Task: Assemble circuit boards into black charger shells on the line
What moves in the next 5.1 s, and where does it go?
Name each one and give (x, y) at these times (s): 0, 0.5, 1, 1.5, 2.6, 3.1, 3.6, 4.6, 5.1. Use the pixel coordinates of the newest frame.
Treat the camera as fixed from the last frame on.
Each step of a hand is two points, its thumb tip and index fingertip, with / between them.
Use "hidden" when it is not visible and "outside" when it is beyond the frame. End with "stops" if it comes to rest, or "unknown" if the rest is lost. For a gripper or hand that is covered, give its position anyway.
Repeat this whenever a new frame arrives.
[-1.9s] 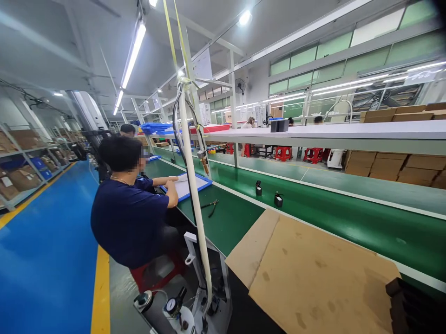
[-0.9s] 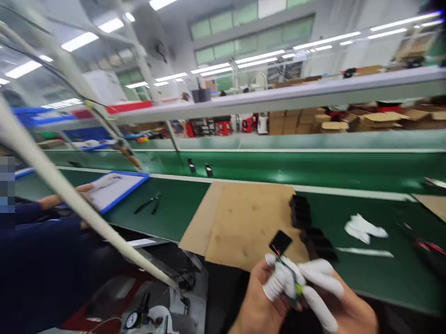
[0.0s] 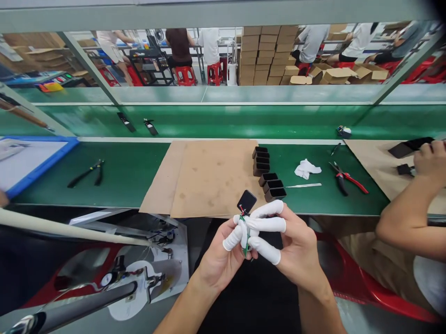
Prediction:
green circuit board with white pad and black plug cover: (245, 232) (239, 232) (240, 229) (265, 233) (307, 229) (307, 256) (297, 260) (273, 272) (267, 265)
black charger shell: (276, 193) (276, 193) (276, 193) (276, 193) (282, 217) (272, 226) (250, 247) (252, 255) (249, 252)
left hand: (242, 228)/(252, 227) (234, 225)/(244, 225) (240, 225)/(239, 223) (265, 231)/(254, 220) (287, 228)/(283, 227) (268, 253)/(255, 221) (231, 248)/(245, 234) (242, 258)/(254, 242) (244, 256)/(253, 240)
right hand: (251, 240)/(250, 227) (251, 238)/(253, 230) (252, 243)/(253, 228) (270, 250)/(259, 225) (320, 237)/(306, 216) (332, 277)/(299, 232) unknown

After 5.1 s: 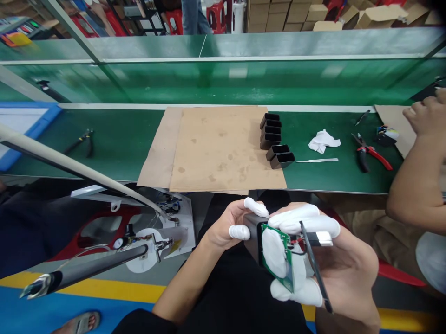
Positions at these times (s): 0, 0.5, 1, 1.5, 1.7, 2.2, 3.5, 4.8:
green circuit board with white pad and black plug cover: (277, 253) (270, 249) (268, 245) (268, 244) (267, 244) (265, 242) hidden hidden
black charger shell: (256, 238) (252, 237) (250, 235) (250, 233) (250, 233) (248, 231) hidden (432, 202)
left hand: (248, 239)/(257, 219) (246, 238)/(256, 218) (243, 235)/(256, 216) (243, 232)/(255, 215) stops
right hand: (274, 297)/(290, 230) (263, 288)/(277, 227) (261, 279)/(274, 226) (264, 277)/(278, 232) (265, 275)/(276, 229) (261, 272)/(272, 226) (293, 225)/(302, 209) (427, 204)/(402, 176)

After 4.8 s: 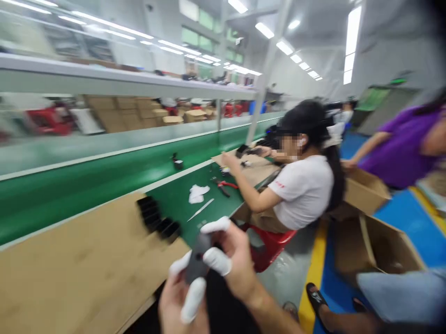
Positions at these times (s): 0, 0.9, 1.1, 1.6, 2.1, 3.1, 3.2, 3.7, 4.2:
green circuit board with white pad and black plug cover: hidden hidden hidden hidden hidden (100, 312) (96, 316) (107, 315) (113, 320)
black charger shell: (198, 259) (189, 283) (167, 290) (81, 323) (87, 312) (95, 316) (93, 318) (104, 318) (114, 321)
left hand: (204, 276)/(191, 260) (192, 305)/(176, 283) (171, 309)/(143, 298) outside outside outside outside outside outside
right hand: (199, 260)/(203, 234) (198, 267)/(193, 247) (180, 276)/(173, 259) outside/(80, 306) (106, 322)/(84, 309) (113, 321)/(81, 326) (115, 321)/(82, 326) (116, 325)/(97, 321) outside

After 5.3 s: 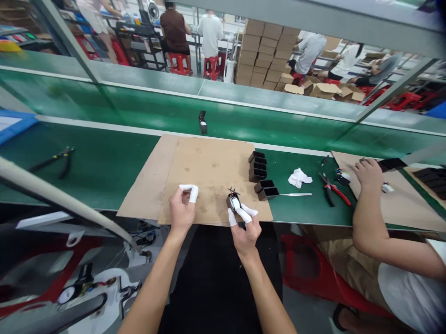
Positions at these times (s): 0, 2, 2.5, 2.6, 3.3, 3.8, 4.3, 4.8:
black charger shell: (234, 203) hidden (240, 191) (241, 195) (241, 200) (237, 198) (236, 198) (258, 196)
right hand: (233, 212)/(236, 208) (347, 166)/(365, 155) (220, 203)/(228, 195) (221, 204)/(229, 196) (233, 209)/(243, 195) (234, 209)/(237, 198) (239, 205)/(245, 195) (264, 203)/(256, 194)

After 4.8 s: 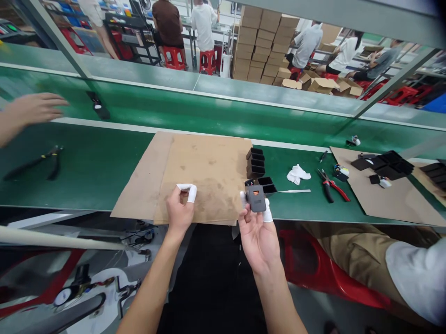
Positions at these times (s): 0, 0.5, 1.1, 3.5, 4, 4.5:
green circuit board with white pad and black plug cover: (234, 194) (234, 192) hidden hidden (78, 46) (78, 46)
black charger shell: (256, 198) (233, 193) (239, 199) (83, 54) stops
right hand: (262, 202)/(253, 192) (234, 202)/(231, 192) (247, 200)/(246, 190) unknown

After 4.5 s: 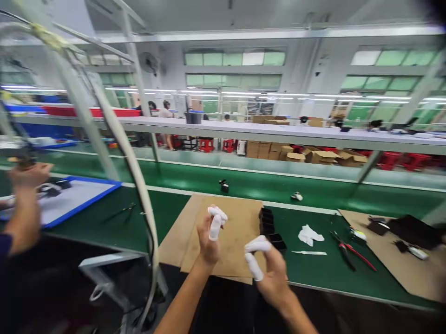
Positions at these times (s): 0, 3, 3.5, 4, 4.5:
circuit board with yellow transformer and black plug cover: (297, 197) (297, 197) (251, 176) (248, 172) (233, 263)
left hand: (216, 220)/(219, 230) (247, 194)/(244, 194) (253, 191)/(251, 185) (249, 192)/(244, 188) (234, 279)/(231, 247)

